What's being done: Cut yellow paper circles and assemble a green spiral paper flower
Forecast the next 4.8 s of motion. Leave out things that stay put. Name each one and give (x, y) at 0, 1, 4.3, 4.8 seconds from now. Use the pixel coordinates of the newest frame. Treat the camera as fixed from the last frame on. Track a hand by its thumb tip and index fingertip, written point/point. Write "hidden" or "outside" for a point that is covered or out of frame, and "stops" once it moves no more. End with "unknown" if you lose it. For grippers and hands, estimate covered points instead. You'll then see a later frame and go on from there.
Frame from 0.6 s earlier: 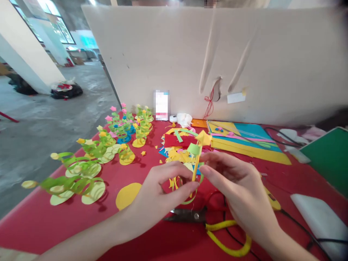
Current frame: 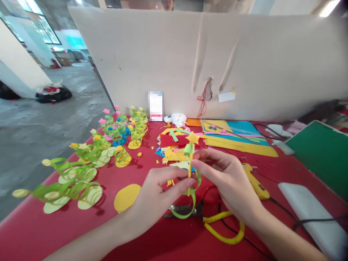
yellow hot glue gun: (253, 180) (254, 156) hidden hidden
left hand: (192, 181)/(195, 186) (189, 182)/(192, 186) (187, 181)/(185, 189) (187, 182)/(187, 191)
right hand: (196, 160)/(195, 160) (244, 175)/(250, 166) unknown

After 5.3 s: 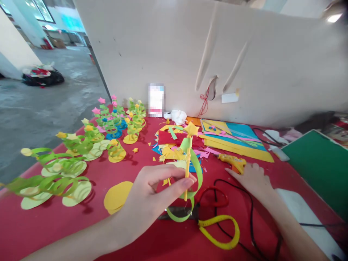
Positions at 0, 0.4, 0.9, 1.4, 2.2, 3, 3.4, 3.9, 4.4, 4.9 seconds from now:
green paper spiral on yellow stick with star: (188, 168) (190, 168) (191, 169) (197, 171) (197, 166) (194, 165) (191, 166) stops
left hand: (189, 183)/(192, 191) (189, 182)/(194, 185) (193, 183)/(202, 184) (191, 180)/(196, 178) (189, 182)/(184, 186) (183, 170)/(178, 170) (185, 174)/(177, 164) (185, 176)/(177, 170) (186, 174)/(174, 176) (177, 170)/(172, 164)
right hand: (228, 165)/(235, 164) (200, 172)/(194, 173) (197, 174)/(192, 171) (193, 176)/(194, 176) (192, 186)/(190, 180) (190, 189)/(196, 182) (184, 192)/(187, 187) (183, 191)/(188, 197) (181, 193)/(183, 193) (185, 184)/(187, 188)

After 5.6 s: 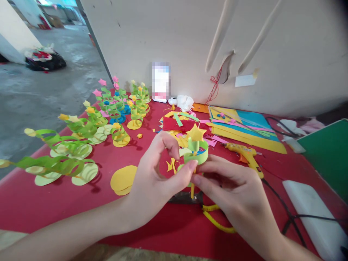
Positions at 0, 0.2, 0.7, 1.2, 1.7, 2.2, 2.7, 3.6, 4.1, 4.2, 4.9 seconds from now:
green paper spiral on yellow stick with star: (195, 153) (201, 152) (220, 139) (222, 139) (215, 145) (208, 145) (202, 139) (192, 148) (191, 149) (191, 149) (209, 140)
left hand: (190, 159)/(176, 161) (179, 147)/(175, 162) (199, 172)/(206, 171) (193, 160)/(195, 165) (201, 169)/(203, 161) (201, 166)/(203, 164) (198, 162)/(198, 158) (205, 173)/(197, 166) (206, 177)/(197, 168) (206, 177)/(198, 169) (203, 171)/(201, 163)
right hand: (189, 179)/(191, 182) (193, 170)/(197, 173) (219, 149)/(222, 150) (217, 152)/(219, 148) (208, 158)/(208, 154) (203, 163)/(204, 152) (197, 177)/(199, 178) (192, 180)/(193, 184) (194, 182)/(193, 190) (194, 182)/(190, 188) (207, 168)/(206, 168)

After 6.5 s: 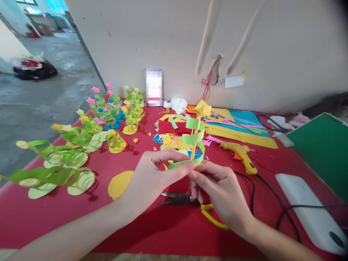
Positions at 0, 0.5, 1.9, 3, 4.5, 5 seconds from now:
green paper spiral on yellow stick with star: (194, 139) (187, 139) (193, 142) (192, 141) stops
yellow hot glue gun: (240, 152) (240, 152) (251, 146) (260, 149) hidden hidden
left hand: (192, 165)/(193, 162) (189, 160)/(188, 159) (195, 169)/(194, 170) (193, 170)/(189, 169) (190, 170)/(187, 168) (189, 170)/(186, 167)
right hand: (188, 171)/(188, 180) (213, 162)/(210, 158) (235, 167)/(245, 161) (243, 170)/(265, 183) unknown

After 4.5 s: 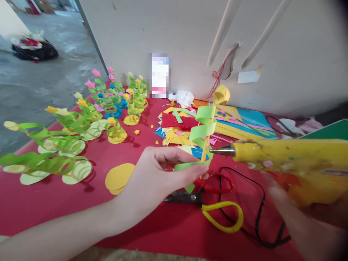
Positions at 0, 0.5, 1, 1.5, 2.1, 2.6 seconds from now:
green paper spiral on yellow stick with star: (205, 136) (205, 135) (198, 131) (196, 132) (203, 135) (201, 136)
yellow hot glue gun: hidden hidden (241, 147) (260, 152) stops
left hand: (200, 171)/(197, 168) (199, 170)/(195, 167) (201, 159)/(201, 161) (199, 163)/(201, 164) (206, 173)/(191, 171) (202, 167)/(190, 167)

